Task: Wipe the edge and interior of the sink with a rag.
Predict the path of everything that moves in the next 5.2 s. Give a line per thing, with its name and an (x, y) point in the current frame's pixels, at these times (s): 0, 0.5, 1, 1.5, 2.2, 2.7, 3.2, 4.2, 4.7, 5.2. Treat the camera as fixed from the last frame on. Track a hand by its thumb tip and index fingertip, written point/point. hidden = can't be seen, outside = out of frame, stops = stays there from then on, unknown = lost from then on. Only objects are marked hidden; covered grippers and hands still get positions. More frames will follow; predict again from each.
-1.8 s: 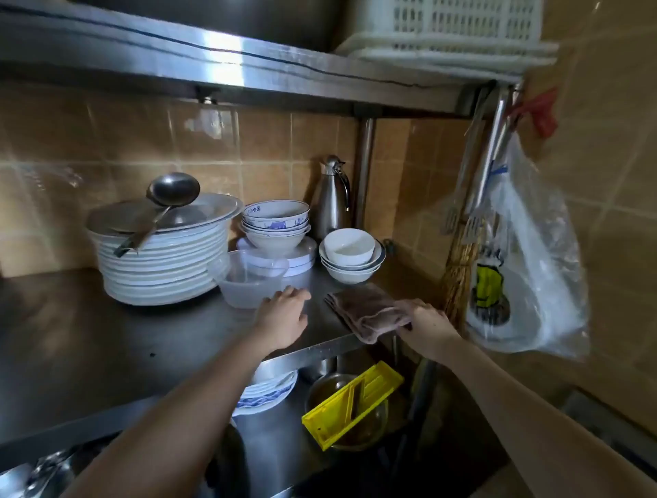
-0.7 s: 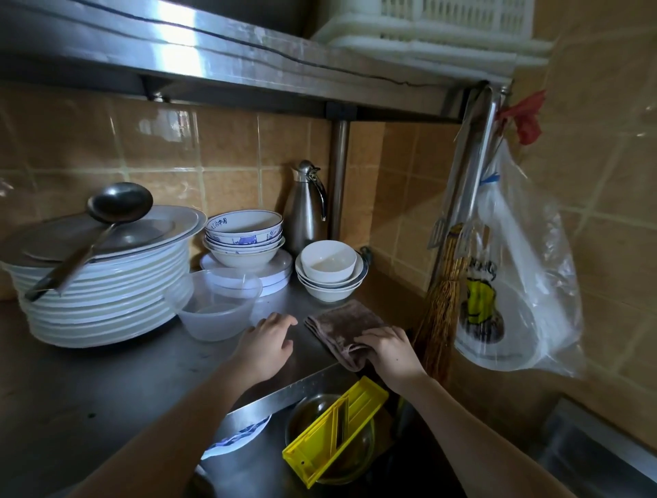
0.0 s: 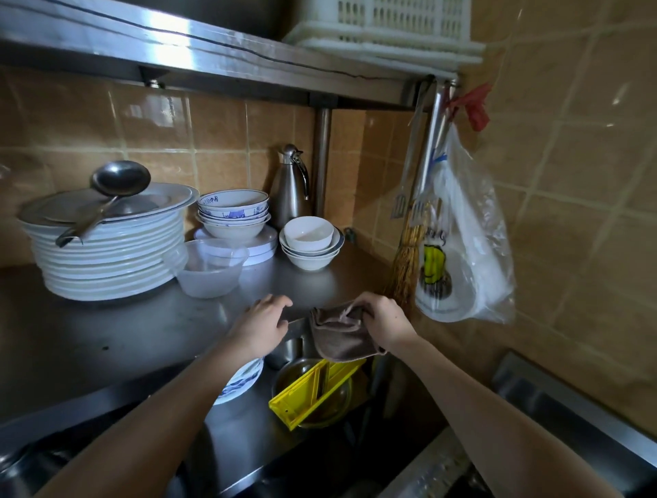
brown cloth rag: (343, 333) (399, 434) (373, 451) (348, 308) (298, 295) (300, 302) (311, 319) outside outside outside
left hand: (285, 318)/(288, 300) (306, 369)/(309, 348) (295, 405)/(299, 385) (255, 335)/(262, 316) (231, 312)/(235, 294) (227, 322)/(232, 304) (239, 340)/(245, 321) outside/(281, 492) outside outside
right hand: (368, 315)/(349, 313) (397, 382)/(390, 385) (375, 399)/(364, 398) (360, 266)/(346, 264) (320, 284)/(310, 282) (324, 318)/(312, 308) (339, 329)/(326, 314) outside outside outside

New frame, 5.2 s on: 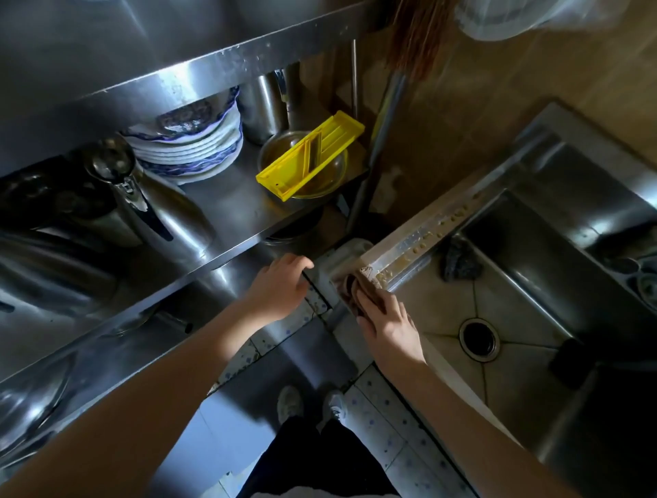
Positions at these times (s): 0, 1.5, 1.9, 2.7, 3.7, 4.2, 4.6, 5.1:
brown cloth rag: (359, 292) (416, 223) (376, 252) (421, 219) (446, 198) (459, 184) (461, 180) (503, 160)
left hand: (304, 278)/(311, 262) (341, 280)/(337, 268) (327, 276)/(324, 263) (344, 264)/(340, 257) (405, 243)/(401, 222) (427, 221)/(423, 200) (431, 216)/(426, 195) (455, 200)/(452, 186)
right hand: (363, 318)/(361, 288) (420, 240)/(418, 223) (374, 287)/(372, 274) (420, 234)/(422, 214) (454, 214)/(450, 197) (464, 205)/(458, 189) (470, 201)/(464, 184) (502, 184)/(503, 161)

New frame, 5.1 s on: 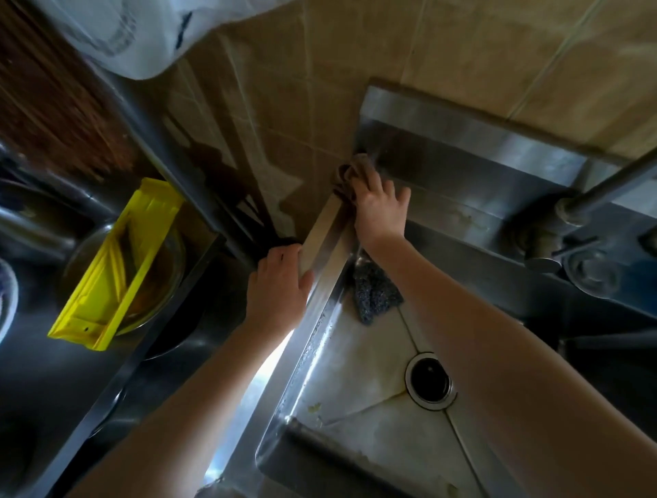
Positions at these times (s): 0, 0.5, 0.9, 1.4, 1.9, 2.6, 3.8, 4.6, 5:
brown cloth rag: (353, 176) (398, 188) (454, 212) (409, 200) (425, 207) (383, 186) (384, 186) (436, 201) (376, 183)
left hand: (308, 269)/(300, 246) (325, 273)/(317, 242) (328, 274)/(319, 246) (317, 277)/(311, 248) (310, 277)/(302, 251) (289, 287)/(282, 257) (322, 249)/(318, 231) (328, 246)/(322, 216) (325, 250)/(317, 213)
right hand: (366, 206)/(355, 176) (416, 227)/(407, 188) (478, 256)/(466, 218) (428, 231)/(413, 202) (438, 244)/(430, 214) (400, 216)/(392, 190) (403, 213)/(394, 190) (445, 230)/(446, 206) (390, 209)/(384, 187)

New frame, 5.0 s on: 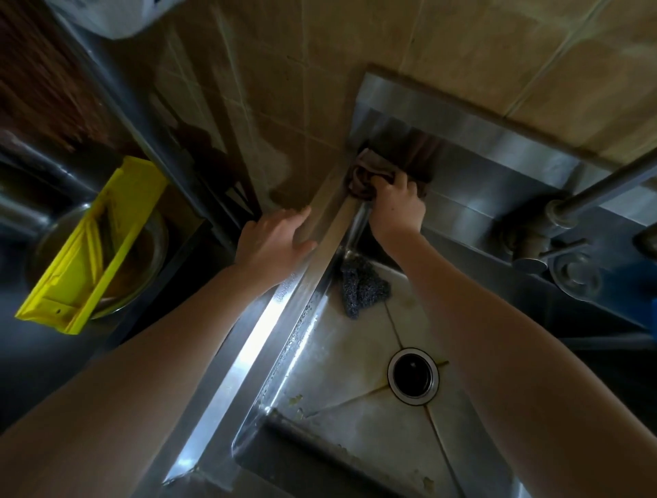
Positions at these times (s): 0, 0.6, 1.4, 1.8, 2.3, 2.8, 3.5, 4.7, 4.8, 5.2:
brown cloth rag: (370, 175) (313, 233) (261, 329) (232, 386) (204, 456) outside (195, 492) outside outside (236, 483)
left hand: (314, 240)/(307, 201) (260, 302)/(259, 309) (187, 428)/(177, 388) (152, 479)/(152, 440) outside/(118, 476) (116, 496)/(124, 466) (138, 488)/(158, 443) (165, 482)/(180, 440) (163, 481)/(178, 437) (156, 475)/(175, 433)
right hand: (382, 202)/(377, 180) (330, 253)/(317, 237) (281, 355)/(268, 335) (251, 414)/(237, 397) outside/(217, 461) outside/(235, 495) outside outside outside outside/(215, 497)

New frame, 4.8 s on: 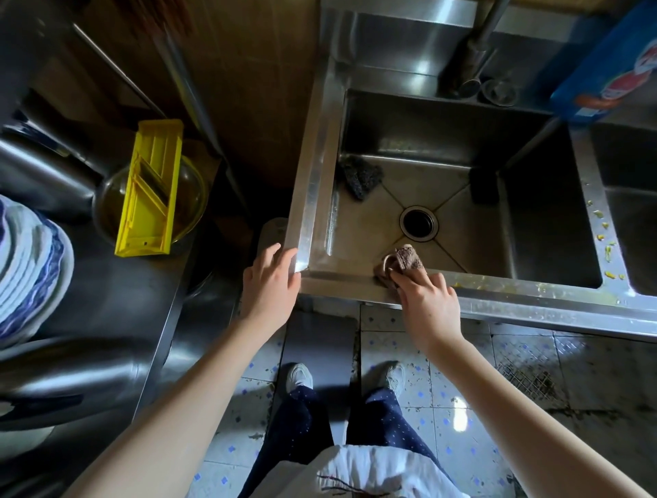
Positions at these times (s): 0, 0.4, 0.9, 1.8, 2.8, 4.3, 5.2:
brown cloth rag: (400, 266) (340, 255) (408, 267) (466, 273) (512, 277) (614, 280) (595, 246)
left hand: (294, 272)/(291, 249) (288, 271)/(288, 247) (331, 276)/(328, 251) (416, 294)/(395, 251) (480, 284)/(453, 263) (583, 289)/(556, 286) (579, 276)/(556, 275)
right hand: (410, 295)/(395, 272) (344, 292)/(330, 270) (413, 299)/(404, 278) (463, 302)/(460, 285) (513, 318)/(508, 290) (632, 304)/(624, 296) (623, 252)/(610, 253)

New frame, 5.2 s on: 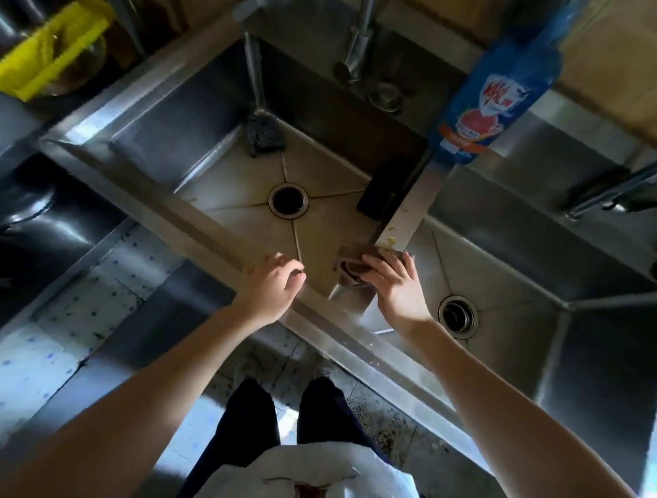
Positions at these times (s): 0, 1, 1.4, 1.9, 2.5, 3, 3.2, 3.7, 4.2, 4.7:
brown cloth rag: (360, 264) (400, 195) (413, 173) (403, 197) (417, 163) (375, 235) (385, 219) (381, 225) (337, 282) (338, 269)
left hand: (300, 270)/(300, 267) (371, 259)/(360, 254) (372, 253)/(360, 257) (369, 249)/(355, 249) (350, 251)/(338, 245) (327, 269)/(322, 265) (314, 279)/(320, 274) (298, 288)/(306, 281) (270, 260)/(278, 251) (278, 267)/(281, 259)
right hand: (385, 283)/(368, 276) (431, 216)/(415, 200) (439, 191)/(422, 168) (433, 222)/(412, 201) (442, 182)/(423, 162) (399, 259)/(379, 238) (406, 237)/(386, 219) (399, 247)/(379, 226) (349, 310)/(336, 287) (355, 277)/(335, 265)

